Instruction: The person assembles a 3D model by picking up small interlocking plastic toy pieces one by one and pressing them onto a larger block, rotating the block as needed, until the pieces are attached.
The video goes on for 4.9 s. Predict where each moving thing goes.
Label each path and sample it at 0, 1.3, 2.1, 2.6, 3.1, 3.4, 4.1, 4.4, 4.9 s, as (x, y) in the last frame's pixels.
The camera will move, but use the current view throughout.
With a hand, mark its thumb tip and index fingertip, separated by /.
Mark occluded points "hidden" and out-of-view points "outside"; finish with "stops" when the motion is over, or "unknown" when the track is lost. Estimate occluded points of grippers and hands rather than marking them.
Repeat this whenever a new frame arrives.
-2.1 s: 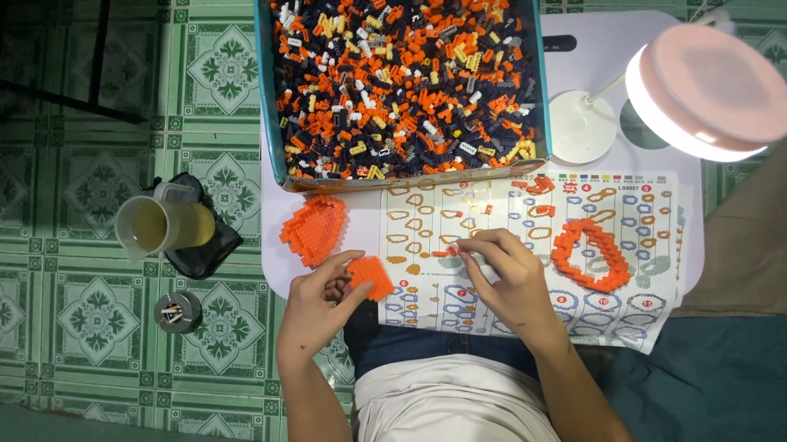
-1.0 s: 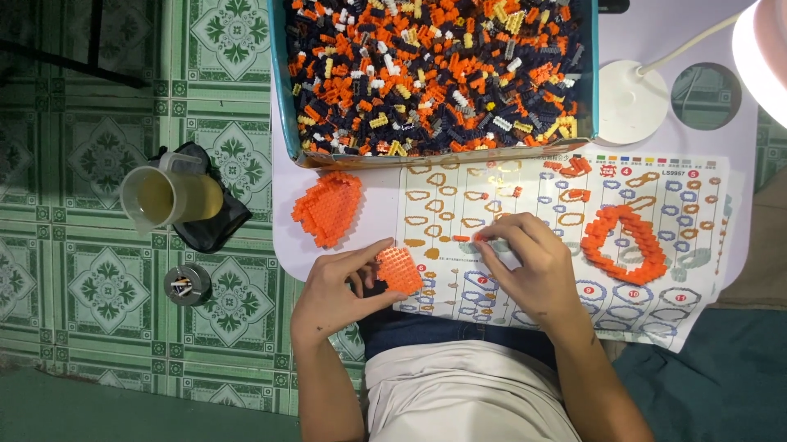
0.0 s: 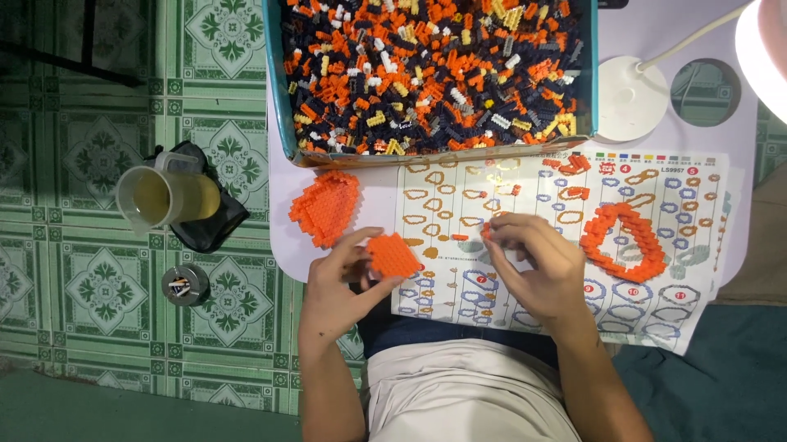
flat orange brick block: (393, 257) (430, 263) (435, 264) (432, 260) (433, 258) (433, 249) (435, 242) (415, 272) (406, 281)
small orange brick: (487, 230) (467, 265) hidden hidden hidden hidden hidden hidden hidden
left hand: (397, 282)/(379, 230) (444, 280)/(432, 246) (445, 282)/(441, 248) (444, 275)/(438, 244) (449, 270)/(440, 239) (438, 264)/(434, 224) (435, 254)/(434, 249) (416, 285)/(414, 267) (389, 292)/(393, 274)
right hand: (487, 240)/(490, 237) (469, 273)/(467, 261) (470, 271)/(469, 259) (468, 267)/(468, 254) (470, 262)/(469, 249) (469, 261)/(465, 245) (459, 266)/(461, 248) (448, 286)/(441, 271) (441, 292)/(430, 278)

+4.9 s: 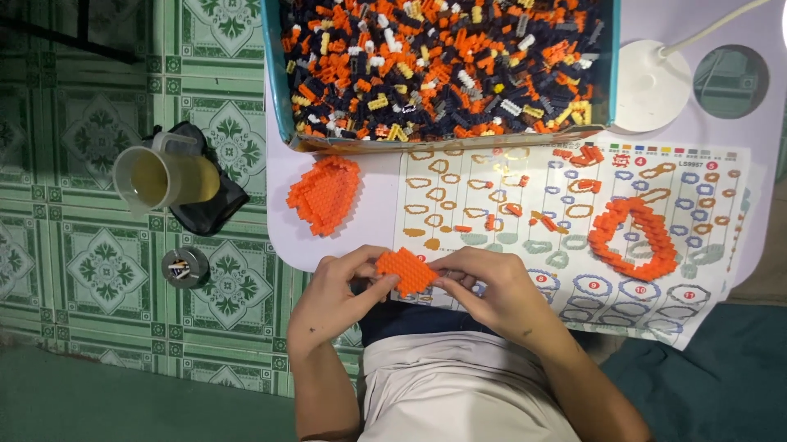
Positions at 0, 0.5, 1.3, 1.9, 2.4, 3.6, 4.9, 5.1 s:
flat orange brick block: (406, 270) (405, 275) (405, 277) (406, 277) (407, 277) (406, 279) (442, 281) (442, 281)
small orange brick: (462, 228) (462, 231) (485, 224) (487, 225) (487, 225) hidden hidden hidden
left hand: (388, 282)/(393, 262) (388, 284)/(395, 254) (389, 284)/(396, 255) (390, 283)/(397, 257) (392, 284)/(398, 256) (393, 284)/(398, 258) (440, 285)/(445, 260) (441, 285)/(446, 260)
right hand: (442, 283)/(431, 268) (469, 237)/(466, 231) (495, 223)/(490, 218) (496, 226)/(491, 221) (496, 226)/(490, 217) (491, 242)/(478, 235) (460, 274)/(454, 259) (460, 274)/(454, 261)

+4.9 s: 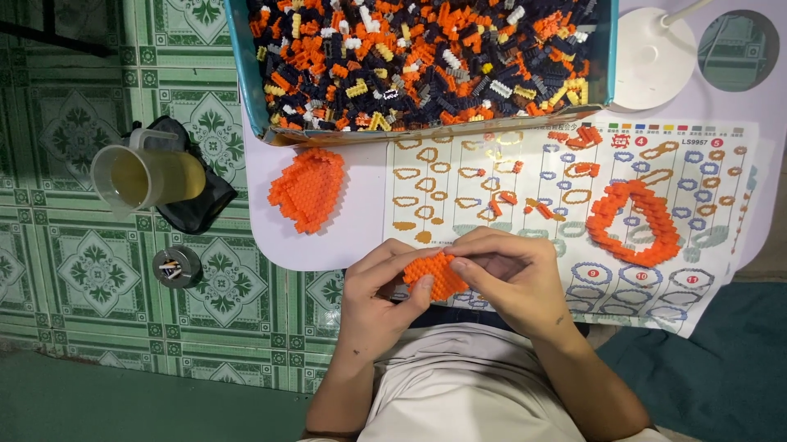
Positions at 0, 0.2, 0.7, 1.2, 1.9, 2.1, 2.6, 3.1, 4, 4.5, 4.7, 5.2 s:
flat orange brick block: (435, 274) (435, 274) (433, 265) (431, 265) (412, 254) (427, 259) (458, 246) (457, 247) (460, 253) (454, 248) (445, 238) (439, 231)
small orange brick: (531, 201) (531, 201) (531, 201) (531, 201) (531, 201) (531, 198) (512, 240) (493, 237) hidden hidden hidden hidden
left hand: (432, 278)/(438, 252) (433, 278)/(439, 253) (431, 267)/(439, 243) (433, 267)/(442, 247) (425, 257)/(418, 236) (443, 260)/(432, 246) (460, 251)/(451, 221) (471, 256)/(460, 230) (472, 258)/(462, 231) (468, 259)/(467, 234) (462, 247)/(459, 229) (454, 234)/(446, 215)
right hand: (454, 266)/(447, 251) (454, 266)/(448, 252) (452, 257)/(446, 246) (451, 259)/(448, 247) (544, 201)/(556, 193) (541, 203)/(544, 204) (513, 263)/(527, 241) (498, 263)/(505, 249) (499, 268)/(503, 251) (486, 253)/(489, 238) (479, 246)/(478, 231) (475, 243)/(472, 225)

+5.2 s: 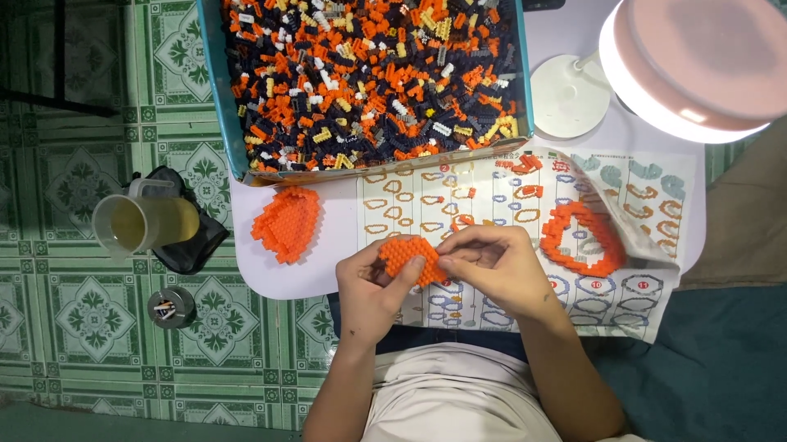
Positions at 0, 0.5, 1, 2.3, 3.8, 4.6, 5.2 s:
flat orange brick block: (411, 258) (406, 259) (353, 262) (374, 268) (365, 323) (363, 325) (341, 309)
small orange brick: (454, 231) (454, 231) (452, 230) (405, 262) hidden hidden hidden
left hand: (422, 260)/(416, 243) (418, 261)/(412, 246) (373, 261)/(361, 254) (395, 276)/(371, 253) (393, 328)/(383, 311) (390, 332)/(382, 316) (366, 313)/(363, 298)
right hand: (444, 267)/(440, 252) (438, 266)/(433, 252) (456, 231)/(460, 223) (414, 269)/(406, 256) (403, 325)/(398, 316) (401, 327)/(396, 315) (434, 292)/(430, 281)

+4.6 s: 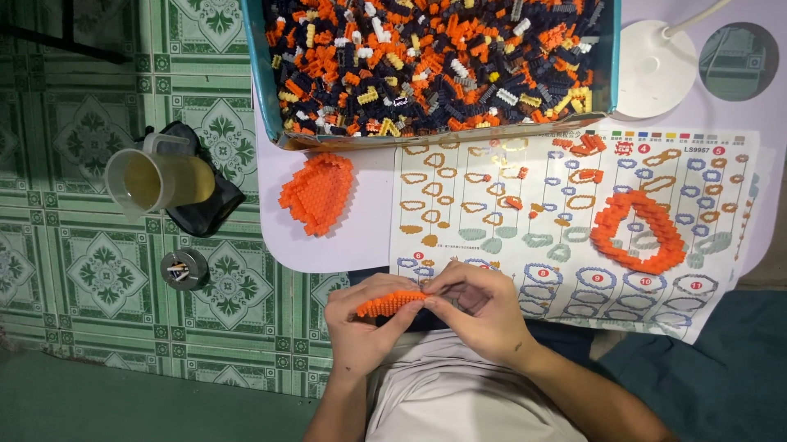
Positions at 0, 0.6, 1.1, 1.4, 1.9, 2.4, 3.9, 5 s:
flat orange brick block: (390, 302) (366, 284) (365, 265) (374, 249) (374, 245) (371, 247) (426, 264) (457, 278)
small orange brick: (513, 203) (513, 203) (511, 201) (516, 198) (516, 198) (517, 199) (509, 230) (496, 254)
left hand: (419, 311)/(413, 293) (393, 289)/(391, 273) (387, 264)/(374, 248) (395, 255)/(369, 228) (391, 251)/(371, 226) (390, 255)/(370, 227) (445, 267)/(435, 244) (469, 286)/(467, 257)
right hand: (430, 306)/(426, 293) (470, 271)/(468, 260) (528, 207)/(519, 203) (529, 202)/(522, 197) (529, 203)/(524, 197) (528, 204)/(525, 198) (502, 234)/(506, 232) (504, 282)/(502, 259)

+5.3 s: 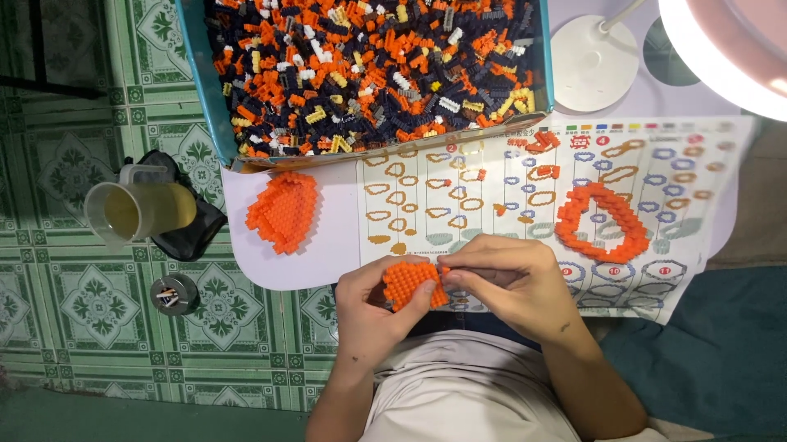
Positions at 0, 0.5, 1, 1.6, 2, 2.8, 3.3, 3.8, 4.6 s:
flat orange brick block: (413, 284) (416, 282) (417, 280) (414, 278) (399, 263) (396, 259) (395, 263) (399, 274) (378, 259)
small orange brick: (516, 141) (516, 141) (516, 141) (516, 141) (511, 150) (429, 250) hidden hidden hidden
left hand: (431, 291)/(424, 268) (432, 286)/(427, 265) (434, 284)/(429, 264) (432, 285)/(426, 260) (407, 267)/(403, 241) (406, 263)/(399, 246) (409, 262)/(402, 247) (416, 272)/(411, 257) (377, 262)/(376, 243)
right hand: (453, 283)/(442, 264) (451, 279)/(438, 262) (451, 277)/(438, 261) (447, 274)/(439, 261) (516, 160)/(514, 142) (432, 260)/(428, 247) (430, 258)/(425, 248) (435, 275)/(431, 264) (452, 181)/(449, 180)

